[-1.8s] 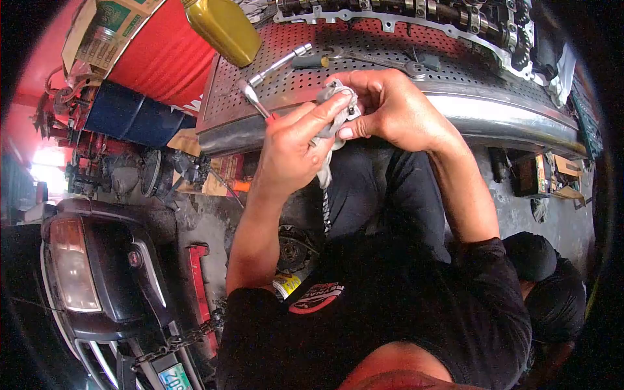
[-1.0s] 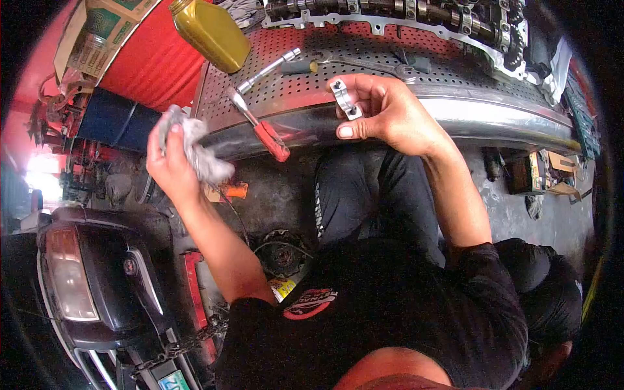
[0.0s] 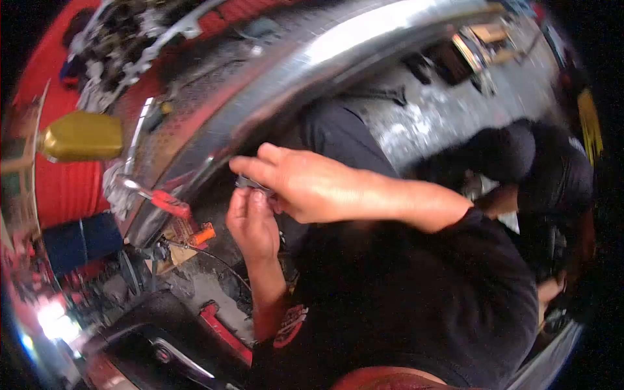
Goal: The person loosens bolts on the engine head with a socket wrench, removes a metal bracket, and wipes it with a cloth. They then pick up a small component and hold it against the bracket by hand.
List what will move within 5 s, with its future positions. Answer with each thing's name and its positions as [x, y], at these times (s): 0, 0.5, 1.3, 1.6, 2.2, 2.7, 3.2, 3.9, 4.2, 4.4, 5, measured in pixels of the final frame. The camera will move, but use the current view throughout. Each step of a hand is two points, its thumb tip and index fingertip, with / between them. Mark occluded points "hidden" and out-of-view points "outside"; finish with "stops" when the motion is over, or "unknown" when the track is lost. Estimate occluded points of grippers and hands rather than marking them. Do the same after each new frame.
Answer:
small metal camshaft bracket: [250, 183] [344, 144] hidden hidden hidden hidden hidden hidden hidden hidden hidden
left hand: [257, 187]/[261, 178] [320, 174]/[310, 157] [325, 164]/[322, 149] [326, 176]/[321, 163] [326, 184]/[321, 172] [320, 175]/[314, 163] [306, 160]/[304, 146] [297, 168]/[292, 157] [305, 162]/[301, 151] [298, 166]/[292, 156] [296, 179]/[291, 171]
right hand: [278, 200]/[244, 162] [345, 157]/[341, 146] [416, 254]/[417, 257] unknown

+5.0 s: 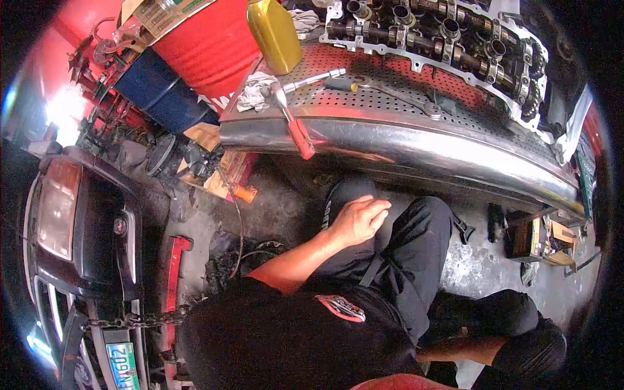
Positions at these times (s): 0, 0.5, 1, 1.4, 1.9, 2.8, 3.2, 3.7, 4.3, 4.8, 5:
small metal camshaft bracket: hidden hidden hidden hidden hidden hidden hidden [258, 63] [252, 102] [189, 28] [190, 83]
large grey cloth: [304, 21] [304, 21] [304, 21] [304, 21] [296, 10] [255, 96] [228, 71] [267, 95] [242, 101] [249, 89] [236, 110]
left hand: [385, 213]/[387, 205] [338, 143]/[341, 130] [232, 50]/[229, 44] [267, 20]/[270, 15] [298, 4]/outside [209, 60]/[207, 62] [165, 47]/[190, 32] [234, 68]/[219, 60] [203, 54]/[190, 53] [245, 72]/[234, 62] [226, 84]/[222, 72]

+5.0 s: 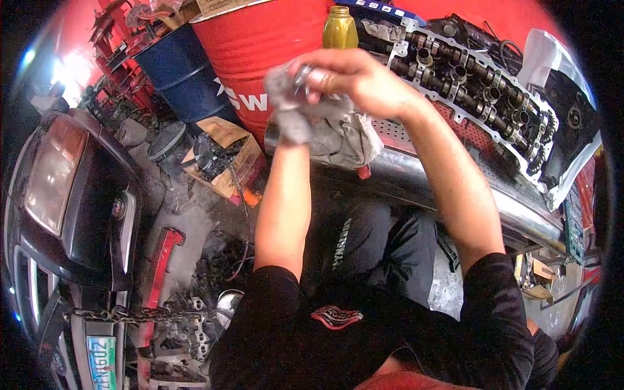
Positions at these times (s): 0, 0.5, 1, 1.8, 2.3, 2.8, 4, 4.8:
small metal camshaft bracket: [302, 78] [333, 63] hidden hidden [324, 136] hidden hidden hidden
large grey cloth: [322, 119] [322, 122] [312, 121] [308, 117] [303, 111] [300, 123] [317, 119] [316, 119]
left hand: [325, 92]/[319, 78] [352, 112]/[342, 86] [340, 99]/[326, 83] [300, 84]/[316, 75] [301, 85]/[317, 79] [303, 81]/[316, 69] [341, 100]/[342, 80] [348, 104]/[343, 85]
right hand: [314, 66]/[298, 64] [341, 60]/[326, 64] [320, 73]/[325, 62] [307, 96]/[327, 68] [306, 143]/[311, 127] [303, 85]/[314, 71] [328, 82]/[327, 65] [329, 104]/[333, 73]

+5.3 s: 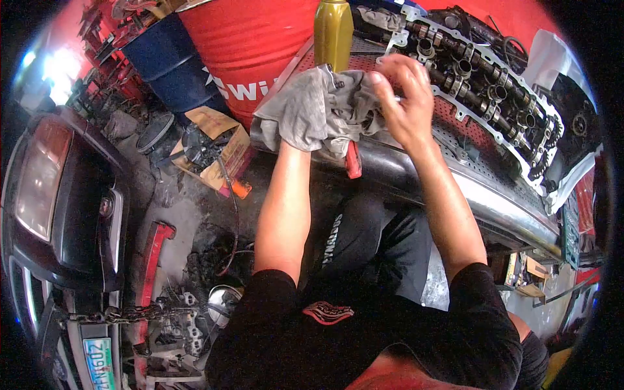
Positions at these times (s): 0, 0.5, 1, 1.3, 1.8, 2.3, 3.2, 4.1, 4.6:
small metal camshaft bracket: [332, 76] [363, 65] [353, 89] [368, 83] [364, 88] [367, 90] [364, 79] [365, 75] [358, 69]
large grey cloth: [312, 109] [315, 112] [313, 106] [309, 111] [321, 118] [318, 105] [310, 98] [327, 100] [323, 80]
left hand: [333, 89]/[331, 80] [342, 96]/[337, 82] [344, 90]/[342, 70] [338, 96]/[335, 82] [340, 110]/[338, 90] [337, 94]/[338, 76] [312, 84]/[309, 69] [349, 84]/[353, 73] [342, 50]/[344, 48]
right hand: [367, 80]/[372, 73] [371, 59]/[358, 67] [354, 59]/[336, 73] [371, 64]/[351, 78] [369, 62]/[349, 73] [369, 67]/[351, 78] [381, 68]/[363, 73] [374, 65]/[354, 72] [366, 44]/[353, 53]

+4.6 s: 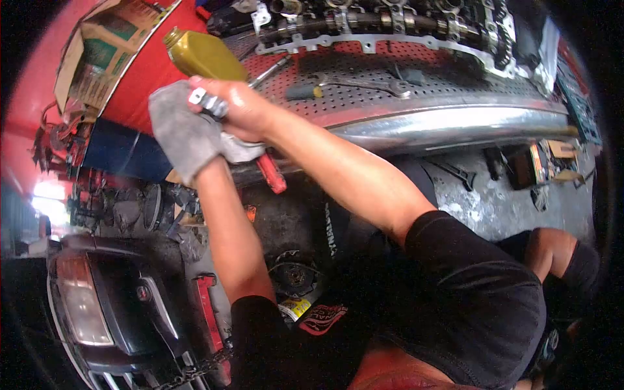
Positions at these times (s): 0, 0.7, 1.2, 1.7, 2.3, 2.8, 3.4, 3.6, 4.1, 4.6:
small metal camshaft bracket: [208, 102] [215, 87] [220, 75] [282, 85] [338, 75] [323, 72] [320, 73] [318, 77] stops
large grey cloth: [195, 132] [218, 144] [218, 128] [234, 127] stops
small dark grey abrasive piece: [300, 93] [300, 93] [300, 93] [289, 89] [272, 85] [274, 87] [289, 94] [283, 99] [315, 98] [308, 107]
left hand: [191, 92]/[196, 86] [213, 138]/[210, 118] [215, 101]/[212, 84] [221, 88]/[215, 73] [259, 70]/[274, 62] [284, 90]/[281, 79] [290, 87]/[294, 84] [283, 88]/[285, 84] [322, 98]/[311, 91] [314, 105]/[308, 92]
right hand: [198, 75]/[192, 95] [217, 45]/[222, 60] [225, 54]/[234, 61] [286, 63]/[276, 79] [344, 47]/[326, 65] [332, 45]/[311, 64] [329, 45]/[308, 65] [324, 43]/[304, 66] [332, 46]/[314, 70] [330, 49]/[311, 71]

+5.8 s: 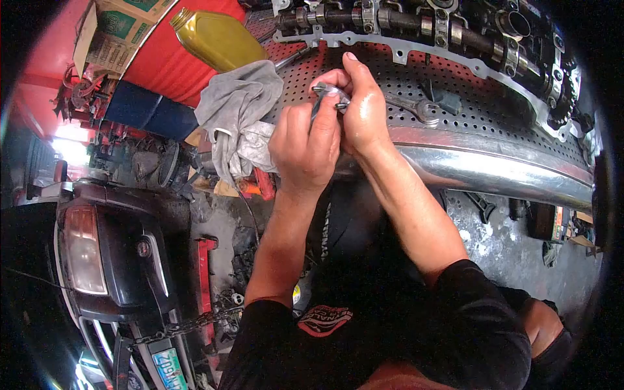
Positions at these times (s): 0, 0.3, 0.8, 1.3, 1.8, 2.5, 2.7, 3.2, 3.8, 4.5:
small metal camshaft bracket: [331, 96] [338, 94] [336, 89] [341, 88] [339, 88] [344, 86] [345, 88] [346, 93] [345, 91] [347, 98]
small dark grey abrasive piece: [320, 105] [319, 117] [322, 98] [325, 100] [328, 97] [290, 116] [277, 123] [321, 118] [325, 118] [330, 119]
left hand: [324, 113]/[330, 95] [335, 116]/[338, 102] [325, 104]/[335, 87] [335, 116]/[336, 97] [332, 104]/[336, 93] [333, 105]/[340, 91] [286, 111]/[275, 97] [342, 112]/[346, 100] [315, 110]/[320, 94] [349, 127]/[348, 103]
right hand: [348, 58]/[317, 83] [355, 58]/[322, 82] [356, 55]/[321, 76] [361, 55]/[325, 77] [358, 54]/[325, 77] [362, 54]/[327, 78] stops

